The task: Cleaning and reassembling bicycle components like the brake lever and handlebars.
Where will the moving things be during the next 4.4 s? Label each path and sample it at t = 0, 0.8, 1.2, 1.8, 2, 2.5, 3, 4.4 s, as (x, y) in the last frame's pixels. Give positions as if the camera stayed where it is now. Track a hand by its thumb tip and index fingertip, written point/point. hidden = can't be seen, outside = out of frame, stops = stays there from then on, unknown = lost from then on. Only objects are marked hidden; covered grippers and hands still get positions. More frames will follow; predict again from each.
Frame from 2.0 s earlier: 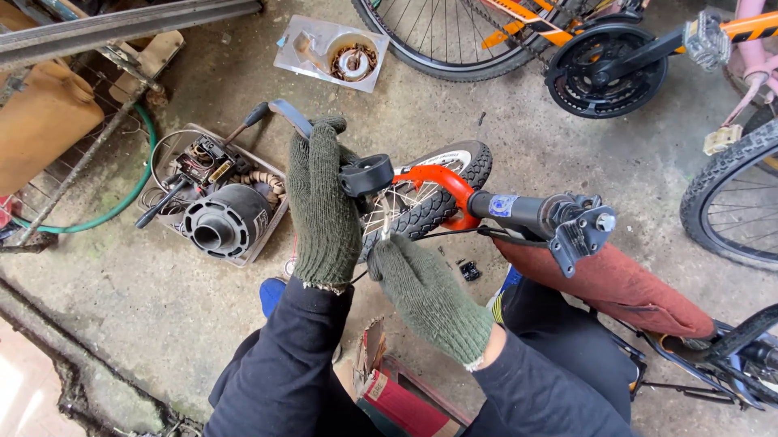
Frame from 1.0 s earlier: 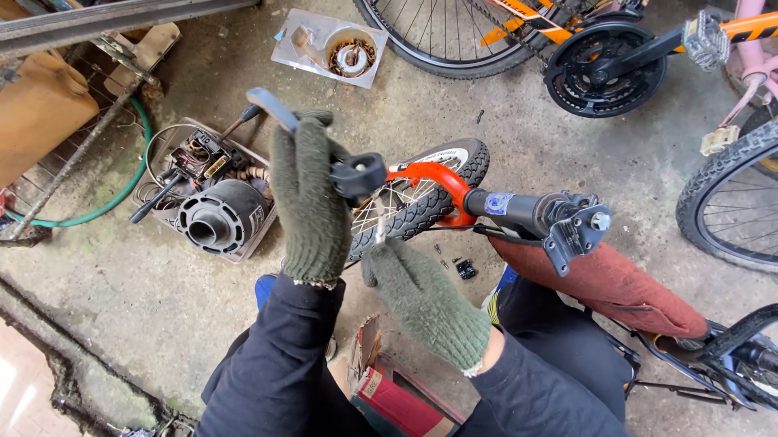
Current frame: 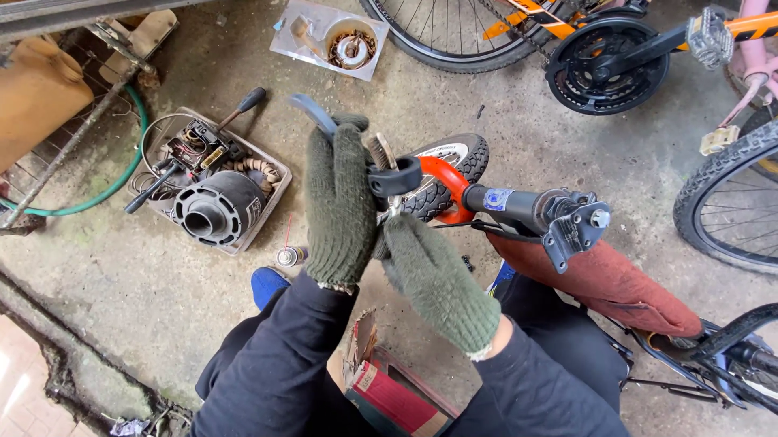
black bicycle brake lever: (374, 180) (352, 170) (350, 168) (335, 156) (359, 171) (324, 148) (388, 168) (390, 154)
old white and teal toothbrush: (394, 198) (385, 202) (385, 200) (372, 207) (387, 199) (355, 233) (454, 157) (464, 135)
left hand: (348, 140)/(362, 127) (324, 136)/(342, 127) (303, 135)/(326, 130) (301, 114)/(319, 112) (326, 127)/(340, 125) (294, 117)/(307, 115) (375, 144)/(375, 129) (387, 150)/(390, 120)
right hand: (390, 264)/(386, 233) (387, 276)/(372, 244) (383, 273)/(371, 244) (394, 279)/(369, 251) (389, 267)/(369, 247) (379, 281)/(361, 276) (412, 191)/(436, 160) (428, 172)/(449, 147)

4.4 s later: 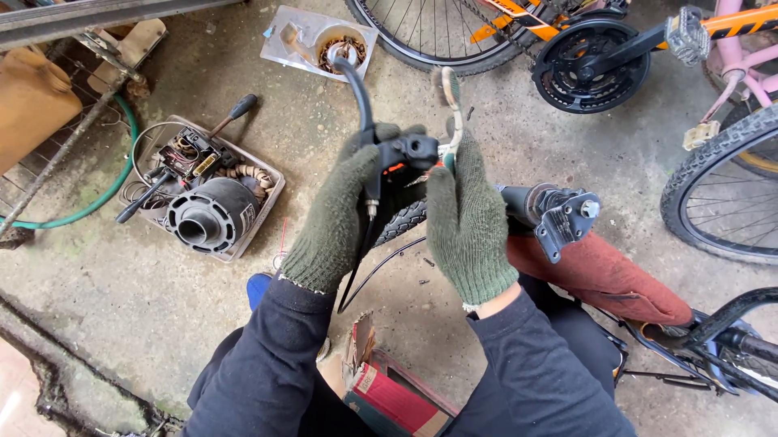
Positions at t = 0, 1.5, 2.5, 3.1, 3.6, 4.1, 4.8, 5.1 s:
black bicycle brake lever: (383, 151) (344, 142) (424, 204) (406, 212) (380, 178) (349, 137) (361, 158) (369, 160)
old white and teal toothbrush: (456, 131) (454, 160) (485, 130) (481, 144) (412, 167) (381, 184) (394, 167) (400, 164)
left hand: (381, 146)/(382, 117) (369, 167)/(357, 89) (439, 251)/(416, 135) (427, 241)/(411, 151) (393, 189)/(365, 119) (370, 172)/(333, 101) (384, 163)/(349, 99) (376, 187)/(356, 115)
right hand: (421, 169)/(441, 143) (416, 203)/(423, 175) (449, 183)/(443, 149) (442, 201)/(441, 156) (426, 200)/(419, 171) (397, 210)/(395, 187) (407, 200)/(412, 180) (409, 204)/(409, 186)

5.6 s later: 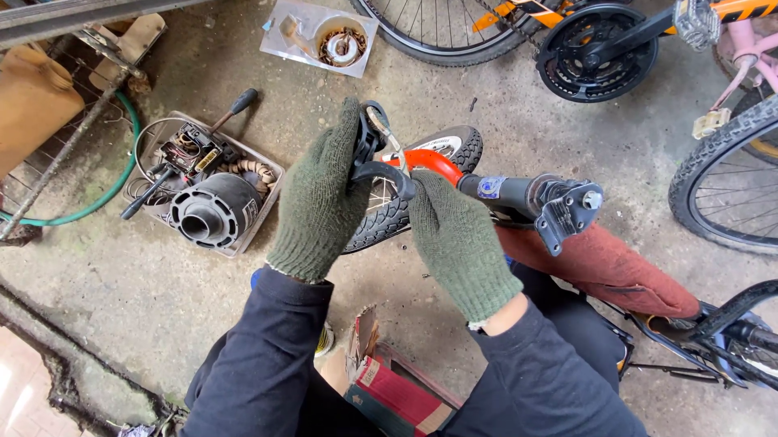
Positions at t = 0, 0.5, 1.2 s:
black bicycle brake lever: (367, 155) (367, 199) (344, 184)
old white and teal toothbrush: (400, 155) (406, 204) (399, 197)
left hand: (377, 169)/(359, 107) (362, 203)/(381, 156) (331, 209)/(362, 160)
right hand: (418, 204)/(415, 179) (425, 225)/(422, 224) (444, 226)/(425, 194)

